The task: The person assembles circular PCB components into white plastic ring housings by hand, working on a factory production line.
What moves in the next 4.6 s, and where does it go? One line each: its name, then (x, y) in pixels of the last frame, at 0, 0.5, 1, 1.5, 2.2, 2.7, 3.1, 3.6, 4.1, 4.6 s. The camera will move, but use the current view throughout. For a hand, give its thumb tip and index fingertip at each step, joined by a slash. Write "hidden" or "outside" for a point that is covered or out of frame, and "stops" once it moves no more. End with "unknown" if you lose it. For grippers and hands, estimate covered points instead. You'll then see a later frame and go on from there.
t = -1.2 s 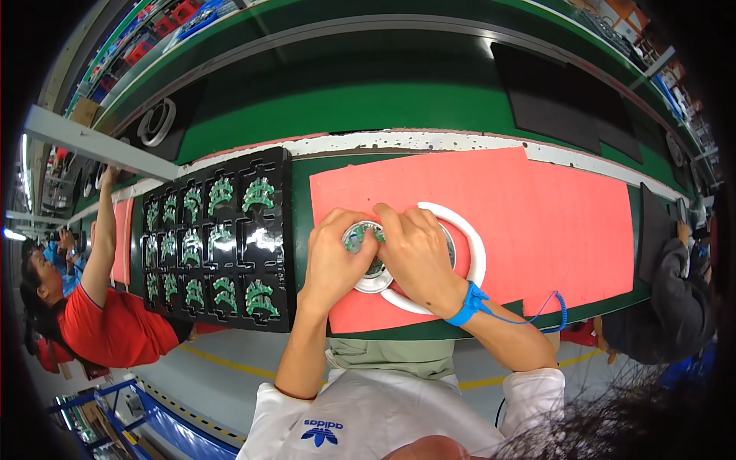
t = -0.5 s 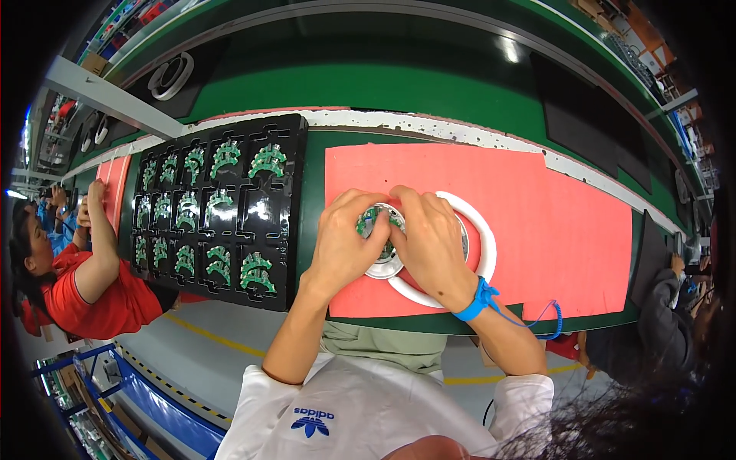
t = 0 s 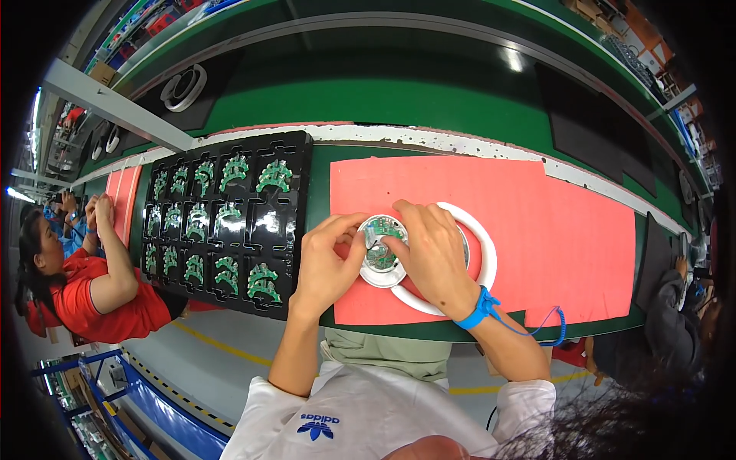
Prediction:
white ring housing with circuit board: (425, 255) (405, 252) (391, 256) (397, 258) (422, 248) (416, 267) (424, 252) (426, 247) (412, 243) (415, 256)
left hand: (361, 237)/(365, 214) (367, 236)/(372, 217) (370, 235)/(373, 213) (371, 233)/(378, 210) (378, 232)/(380, 209) (383, 226)/(380, 202) (378, 247)/(377, 235) (380, 265)/(375, 251) (398, 273)/(382, 248) (369, 242)/(363, 223)
right hand: (390, 242)/(394, 205) (397, 237)/(397, 216) (398, 234)/(401, 219) (407, 234)/(405, 216) (398, 230)/(392, 201) (403, 240)/(414, 208) (407, 234)/(415, 222) (406, 237)/(414, 227) (401, 244)/(397, 229) (401, 240)/(404, 226)

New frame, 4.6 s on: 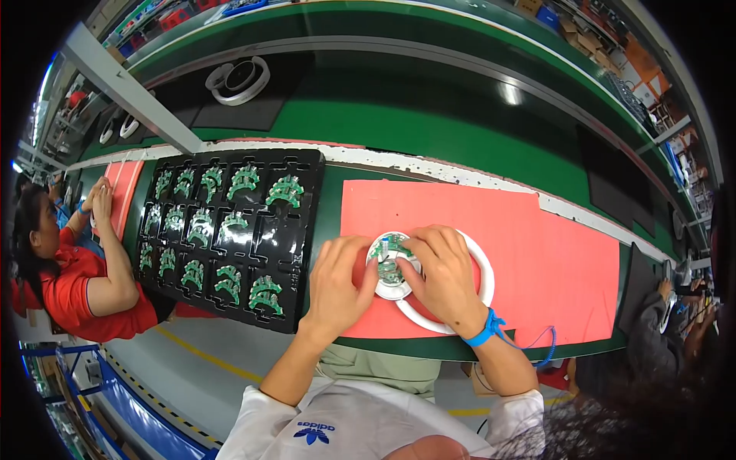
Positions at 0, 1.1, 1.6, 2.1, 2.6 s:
white ring housing with circuit board: (430, 275) (467, 305) (617, 167) (618, 179) (638, 193)
left hand: (372, 262)/(369, 243) (349, 230)/(348, 209) (382, 268)/(375, 241) (386, 275)/(371, 233) (401, 325)/(409, 280)
right hand: (403, 262)/(407, 249) (437, 322)/(440, 312) (600, 182)/(603, 185) (600, 180)/(603, 168) (543, 199)/(547, 193)

